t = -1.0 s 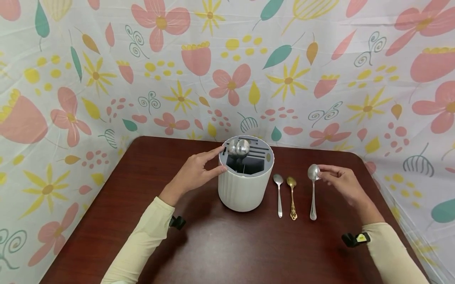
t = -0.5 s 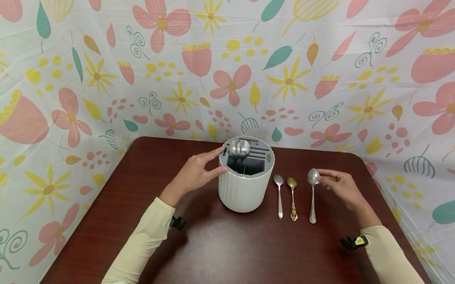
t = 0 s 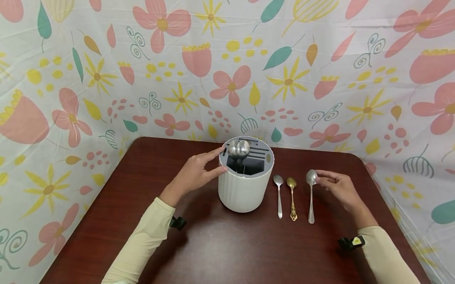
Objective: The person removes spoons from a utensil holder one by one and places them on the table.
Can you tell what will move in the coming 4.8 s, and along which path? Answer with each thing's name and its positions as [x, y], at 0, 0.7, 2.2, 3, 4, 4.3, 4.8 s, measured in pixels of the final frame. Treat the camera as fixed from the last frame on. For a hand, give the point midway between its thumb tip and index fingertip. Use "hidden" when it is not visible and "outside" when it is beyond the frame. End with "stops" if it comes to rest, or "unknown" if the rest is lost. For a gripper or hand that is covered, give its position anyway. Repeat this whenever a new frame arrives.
right hand: [323, 175] [321, 175] [318, 181] [325, 169] [288, 144] [274, 146] [262, 147]

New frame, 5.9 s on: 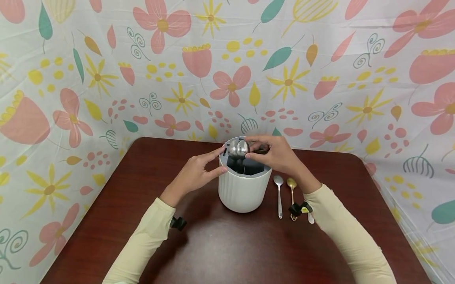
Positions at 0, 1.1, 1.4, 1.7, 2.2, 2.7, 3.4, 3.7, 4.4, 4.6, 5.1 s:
long slim silver spoon: [242, 150] [244, 149] [244, 147] [244, 145] [249, 136] [264, 120] [301, 122] [311, 131] [328, 154] [331, 160] [334, 175]
right hand: [253, 148] [254, 144] [255, 139] [257, 133] [265, 116] [284, 96] [321, 96] [330, 107] [345, 131] [346, 137] [347, 152]

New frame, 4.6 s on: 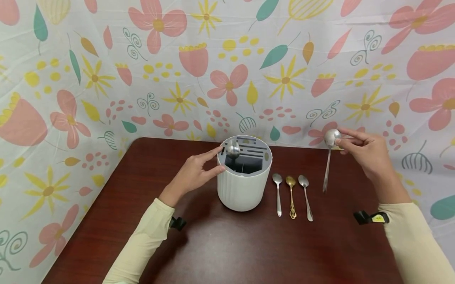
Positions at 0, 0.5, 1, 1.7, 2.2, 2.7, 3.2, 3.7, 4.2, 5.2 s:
long slim silver spoon: [329, 158] [330, 170] [326, 178] [327, 185] [325, 187] [323, 189] [320, 189] [319, 189] [319, 189] [317, 186]
right hand: [344, 135] [345, 149] [342, 159] [339, 166] [337, 168] [334, 169] [331, 170] [329, 171] [329, 172] [336, 170]

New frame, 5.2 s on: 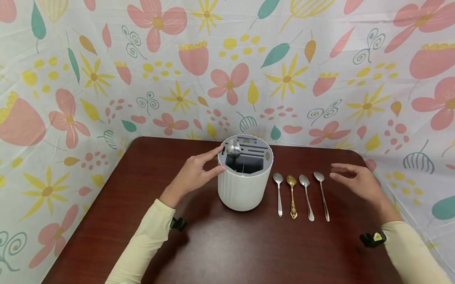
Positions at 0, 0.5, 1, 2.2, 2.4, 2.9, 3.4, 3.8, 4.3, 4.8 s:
white-handled spoon: [233, 149] [233, 149] [233, 149] [233, 149] [233, 149] [233, 148] [235, 149] [237, 151] [239, 149] [242, 142]
right hand: [338, 170] [326, 150] [290, 139] [244, 146] [242, 147] [241, 148] [242, 149] [245, 145] [249, 137] [255, 123]

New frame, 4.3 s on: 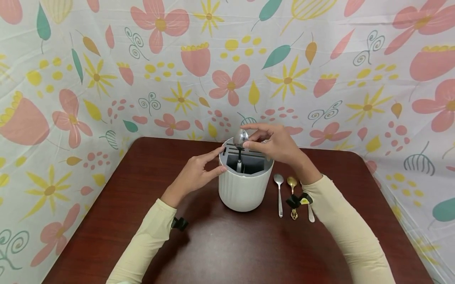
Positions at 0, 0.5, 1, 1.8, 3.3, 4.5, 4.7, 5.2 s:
white-handled spoon: [240, 149] [243, 143] [251, 130] [287, 117] [342, 168] [349, 196] [348, 197] [344, 197]
right hand: [250, 137] [257, 123] [267, 108] [312, 93] [360, 144] [358, 172] stops

